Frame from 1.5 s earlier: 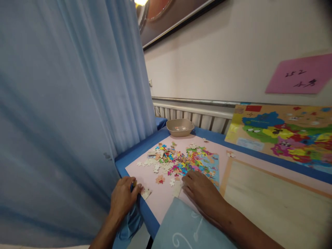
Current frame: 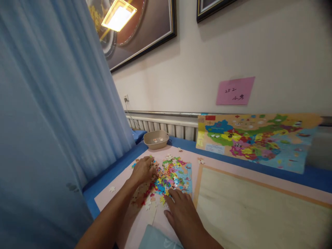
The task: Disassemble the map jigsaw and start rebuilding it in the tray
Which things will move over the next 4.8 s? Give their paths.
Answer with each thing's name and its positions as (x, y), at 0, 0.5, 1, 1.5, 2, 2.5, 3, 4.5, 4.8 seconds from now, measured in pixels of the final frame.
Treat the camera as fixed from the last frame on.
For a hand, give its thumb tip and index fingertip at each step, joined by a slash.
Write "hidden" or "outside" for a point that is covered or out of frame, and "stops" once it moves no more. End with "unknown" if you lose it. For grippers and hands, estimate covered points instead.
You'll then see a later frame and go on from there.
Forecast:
pile of colorful jigsaw pieces: (165, 178) (172, 177) (164, 180) (164, 180) (165, 184) (155, 177) (151, 174) (160, 180) (160, 182)
left hand: (153, 167)/(154, 162) (184, 153)/(183, 151) (158, 163)/(160, 163) (156, 176)/(157, 173) (146, 174)/(150, 174) (191, 165)/(195, 164) (198, 161)/(196, 162) (137, 186)/(141, 187) (153, 215)/(159, 214)
right hand: (166, 211)/(163, 199) (165, 206)/(167, 198) (168, 206)/(169, 198) (167, 211)/(166, 199) (160, 230)/(161, 219) (153, 225)/(160, 223) (152, 221)/(154, 219) outside outside

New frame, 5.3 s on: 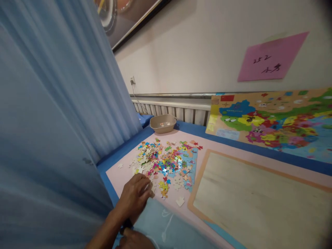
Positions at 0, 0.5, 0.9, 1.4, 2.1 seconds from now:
left hand: (149, 189)/(151, 189) (149, 195)/(146, 194) (146, 194)/(147, 201) (149, 190)/(153, 190) (149, 189)/(151, 194)
right hand: outside outside outside/(126, 243) outside outside

